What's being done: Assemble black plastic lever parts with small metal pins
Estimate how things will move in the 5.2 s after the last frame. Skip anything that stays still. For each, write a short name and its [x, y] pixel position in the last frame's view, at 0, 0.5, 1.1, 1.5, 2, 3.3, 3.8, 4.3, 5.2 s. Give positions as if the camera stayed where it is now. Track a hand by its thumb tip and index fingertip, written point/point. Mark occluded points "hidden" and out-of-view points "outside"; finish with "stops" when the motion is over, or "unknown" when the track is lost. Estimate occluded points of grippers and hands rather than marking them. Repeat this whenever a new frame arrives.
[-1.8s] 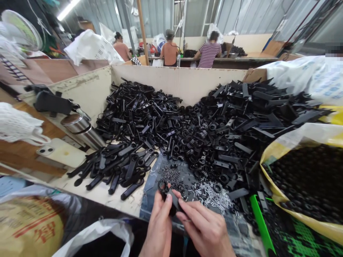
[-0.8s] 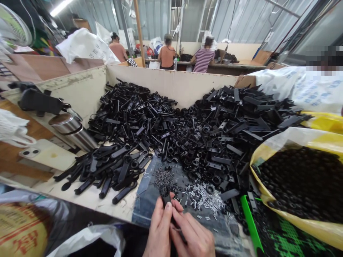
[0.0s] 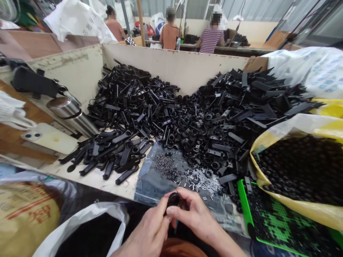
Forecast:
black plastic lever with ring end: [173, 205] [178, 209] [176, 204] [175, 202] [174, 222] hidden hidden hidden hidden
left hand: [169, 219]/[171, 197] [174, 216]/[179, 221] [171, 210]/[175, 218] [169, 209]/[176, 207] [173, 219]/[177, 226] [170, 217]/[177, 223] [172, 216]/[183, 221] [169, 217]/[180, 217] [178, 227]/[185, 226]
right hand: [166, 208]/[165, 203] [174, 211]/[175, 213] [180, 202]/[180, 202] [176, 204]/[178, 205] [175, 216]/[176, 215] [164, 188]/[154, 180] [162, 188]/[154, 182] [161, 186]/[152, 180] [162, 189]/[151, 181]

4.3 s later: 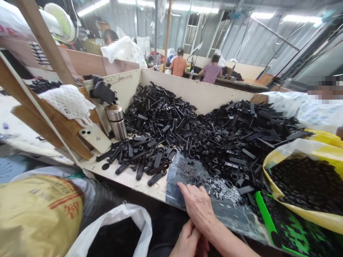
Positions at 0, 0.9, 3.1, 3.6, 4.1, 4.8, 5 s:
black plastic lever with ring end: hidden hidden hidden hidden hidden [209, 229] [214, 238]
left hand: [201, 219]/[206, 225] [210, 231]/[213, 234] unknown
right hand: [188, 191]/[179, 185] [189, 193]/[177, 186] [188, 196]/[182, 185] [187, 198]/[179, 185] [183, 193]/[178, 187] [223, 223]/[205, 216] [229, 226]/[209, 216]

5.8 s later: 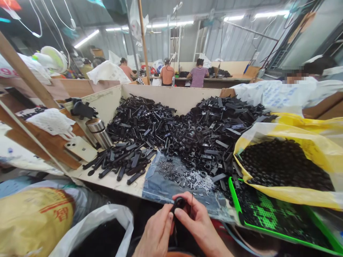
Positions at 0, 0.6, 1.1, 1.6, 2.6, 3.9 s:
black plastic lever with ring end: [176, 209] [132, 196] [125, 175] [126, 176] [137, 171] [178, 221]
left hand: [169, 220]/[174, 210] [137, 196]/[135, 191] [124, 176]/[127, 177] [120, 177]/[123, 181] [125, 179]/[132, 173] [186, 223]/[186, 231]
right hand: [176, 210]/[173, 202] [164, 204]/[161, 190] unknown

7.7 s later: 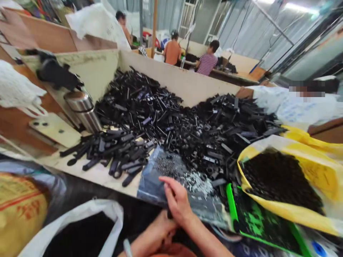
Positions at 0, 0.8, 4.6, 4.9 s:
black plastic lever with ring end: hidden [176, 216] hidden [166, 227]
right hand: [170, 187]/[163, 182] [195, 196]/[188, 190] [163, 191]/[156, 186] [188, 203]/[183, 193]

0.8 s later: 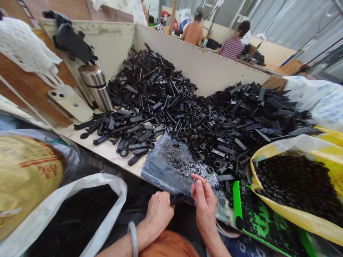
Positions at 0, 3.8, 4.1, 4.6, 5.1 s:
black plastic lever with ring end: [175, 199] hidden [165, 206] [172, 219] [170, 213]
left hand: [169, 203]/[170, 205] [189, 196]/[189, 200] [161, 211]/[169, 209] [174, 218]/[176, 212] [180, 210]/[176, 198]
right hand: [198, 182]/[191, 176] [166, 172]/[160, 167] [191, 186]/[186, 177] [183, 200]/[169, 194] [181, 194]/[167, 191]

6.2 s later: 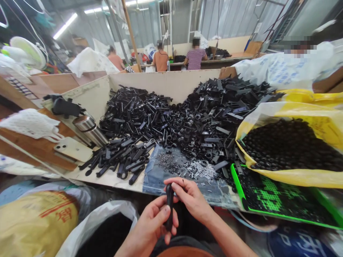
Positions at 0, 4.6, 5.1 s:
black plastic lever with ring end: [169, 207] hidden [184, 216]
left hand: [172, 205]/[175, 202] [211, 203]/[211, 201] [173, 213]/[180, 211]
right hand: [171, 183]/[163, 185] [179, 175]/[173, 166] [200, 214]/[187, 203]

